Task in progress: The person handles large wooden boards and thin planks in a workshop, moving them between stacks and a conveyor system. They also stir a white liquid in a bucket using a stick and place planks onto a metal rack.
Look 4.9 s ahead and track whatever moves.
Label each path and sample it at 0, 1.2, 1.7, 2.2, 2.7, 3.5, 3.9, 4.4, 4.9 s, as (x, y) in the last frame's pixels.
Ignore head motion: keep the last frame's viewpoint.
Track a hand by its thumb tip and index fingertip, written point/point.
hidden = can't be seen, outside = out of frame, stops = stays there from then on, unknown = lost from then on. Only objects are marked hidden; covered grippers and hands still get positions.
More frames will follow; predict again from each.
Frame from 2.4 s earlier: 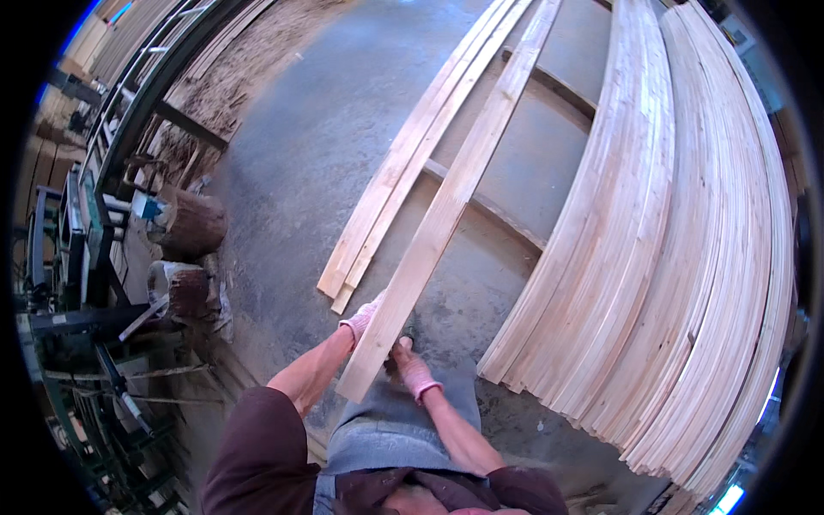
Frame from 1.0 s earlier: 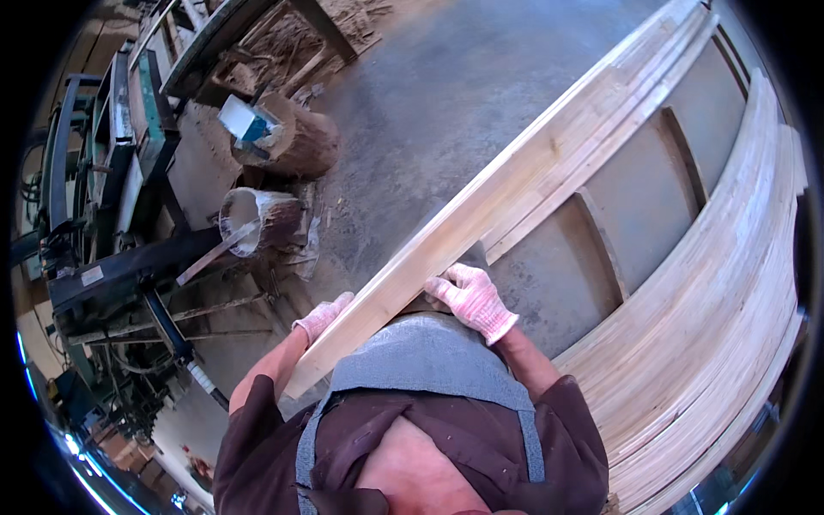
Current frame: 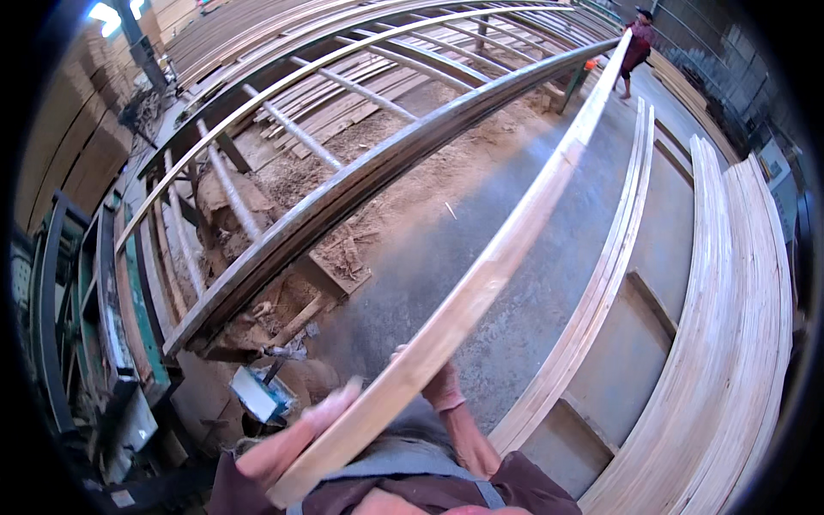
bundle of long pale wooden planks: (502, 257) (391, 109) (421, 129) (406, 90) (250, 183) (235, 211) (248, 195) (264, 181) (260, 194)
left hand: (354, 417)/(355, 417) (226, 253)/(222, 265) (239, 255)/(233, 269) (250, 231)/(243, 246) (269, 150)/(258, 166) (247, 175)/(251, 198) (243, 173)/(238, 179) (247, 181)/(238, 178) (247, 156)/(239, 174)
right hand: (423, 356)/(417, 339) (279, 180)/(270, 205) (302, 99)/(314, 79) (303, 119)/(295, 110) (334, 143)/(303, 121) (303, 129)/(294, 119) (290, 137)/(296, 125) (307, 147)/(293, 127) (299, 145)/(289, 126)

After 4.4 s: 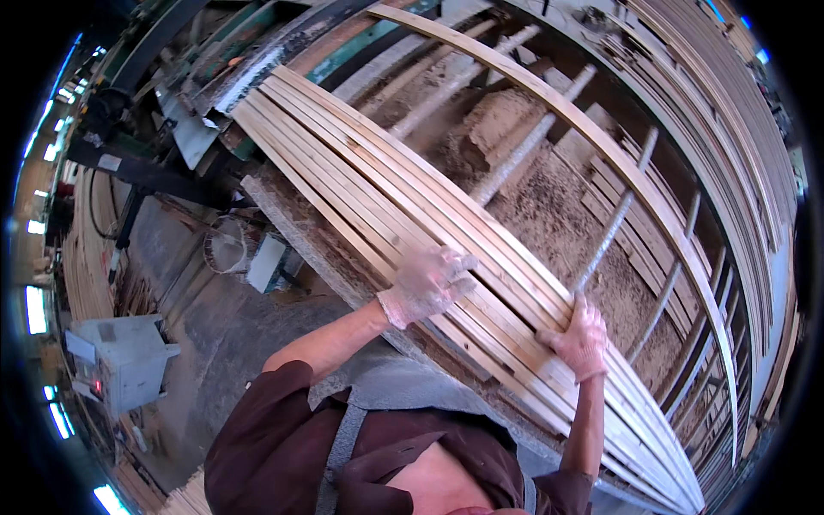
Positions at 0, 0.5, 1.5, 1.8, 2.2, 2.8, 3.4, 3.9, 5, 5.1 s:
bundle of long pale wooden planks: (483, 290) (473, 269) (409, 258) (396, 257) (399, 258) (388, 273) (382, 267) (360, 252) stops
left hand: (472, 280)/(475, 262) (525, 248)/(500, 228) (496, 273)/(487, 232) (489, 276)/(477, 252) (484, 310)/(452, 285) (466, 341)/(460, 305) (404, 293)/(402, 267) (290, 178)/(288, 197) stops
right hand: (540, 335)/(582, 293) (545, 320)/(584, 286) (504, 312)/(507, 296) (523, 291)/(523, 277) (525, 289)/(532, 269) (516, 372)/(529, 348) (516, 385)/(527, 358) (512, 388)/(527, 359) (512, 379)/(523, 357) (512, 379)/(524, 357)

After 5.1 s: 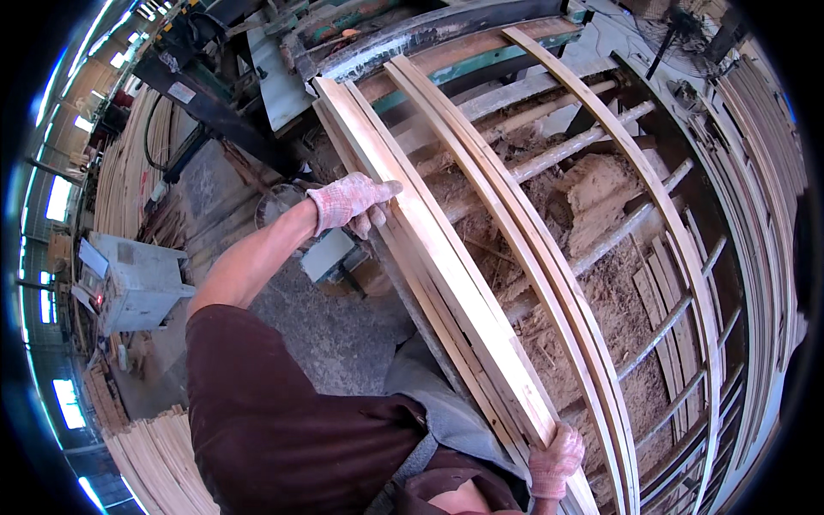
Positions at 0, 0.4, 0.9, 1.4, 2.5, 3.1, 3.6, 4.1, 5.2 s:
bundle of long pale wooden planks: (453, 296) (465, 308) (465, 304) (466, 302) (498, 339) (593, 469) (571, 473) (575, 459) (598, 469)
left hand: (401, 186)/(387, 212) (408, 150)/(404, 173) (446, 166)/(429, 159) (412, 169)/(384, 191) (419, 189)/(420, 195) (524, 310)/(544, 292) (539, 326)/(572, 297) (504, 344)/(559, 299) (578, 282)/(634, 266)
right hand: (539, 442)/(558, 426) (546, 441)/(562, 423) (549, 439)/(564, 420) (547, 440)/(563, 421) (555, 425)/(571, 413) (608, 402)/(607, 401) (595, 408)/(598, 413) (598, 400)/(578, 407) (654, 367)/(633, 383)

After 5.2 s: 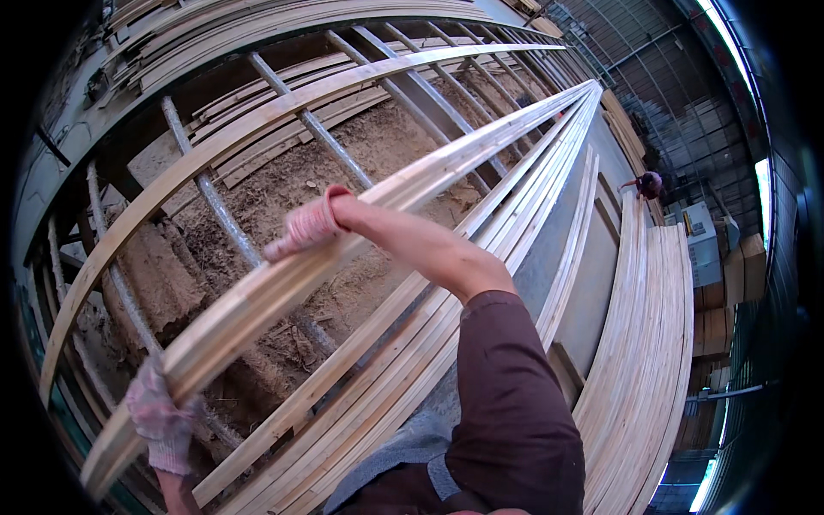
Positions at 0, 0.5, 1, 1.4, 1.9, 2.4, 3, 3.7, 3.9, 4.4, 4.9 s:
bundle of long pale wooden planks: (418, 303) (415, 306) (428, 299) (446, 306) (442, 299) (404, 322) (297, 450) (234, 461) (235, 447) (248, 452) (241, 468)
left hand: (198, 400)/(156, 353) (221, 403)/(178, 367) (239, 396)/(221, 375) (205, 359)/(173, 318) (238, 389)/(207, 355) (191, 354)/(164, 329) (218, 323)/(189, 297) (308, 417)/(265, 411) (301, 460)/(247, 449) outside outside
right hand: (269, 265)/(304, 263) (293, 298)/(305, 287) (327, 321)/(326, 292) (300, 267)/(302, 236) (317, 379)/(336, 351) (312, 328)/(334, 311) (361, 311)/(367, 288) (339, 294)/(347, 279) (331, 319)/(345, 298) (341, 385)/(316, 337) (308, 407)/(298, 387)

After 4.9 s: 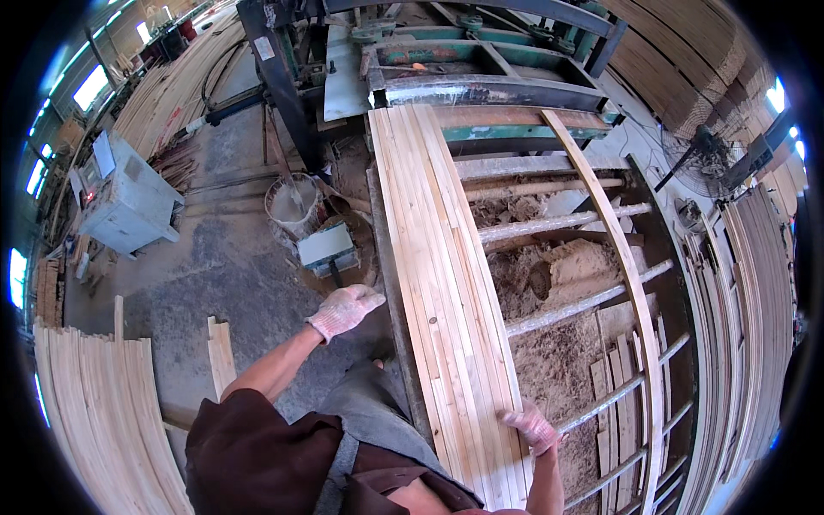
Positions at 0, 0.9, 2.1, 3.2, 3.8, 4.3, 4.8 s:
bundle of long pale wooden planks: (457, 309) (465, 335) outside (521, 508) (518, 504) (536, 514) (536, 514)
left hand: (381, 299)/(374, 298) (345, 357)/(337, 359) (497, 386)/(509, 364) (548, 357)/(552, 336) (531, 359)/(534, 349) (531, 358)/(548, 369) (288, 423)/(300, 417)
right hand: (501, 415)/(499, 405) (452, 396)/(481, 384) (481, 507)/(487, 505) (239, 364)/(236, 358) (263, 373)/(261, 365) (248, 362)/(248, 353) (186, 338)/(192, 333)

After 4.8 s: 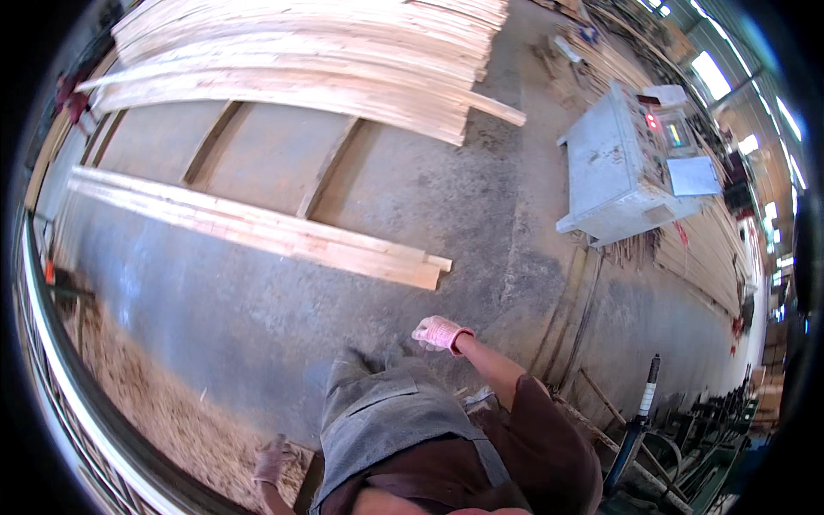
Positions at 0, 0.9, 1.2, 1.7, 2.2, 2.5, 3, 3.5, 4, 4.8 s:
narrow bundle of long pale wooden planks: (303, 67) (303, 67) (303, 67) (303, 67) (425, 107) (432, 96) (419, 96) (372, 167) (329, 290) (223, 471)
left hand: (277, 434)/(283, 437) (424, 182)/(417, 192) (436, 138)/(435, 161) (468, 147)/(468, 162) (533, 134)/(526, 143) (517, 119)/(519, 133) (507, 135)/(519, 121) (477, 233)/(486, 225) (466, 352)/(476, 335) outside/(418, 510)
right hand: (417, 335)/(422, 338) (552, 212)/(550, 216) (544, 179)/(541, 186) (537, 122)/(539, 137) (526, 128)/(527, 137) (550, 115)/(548, 124) (551, 138)/(551, 151) (527, 220)/(534, 229) (383, 230)/(394, 246) (172, 421)/(191, 434)

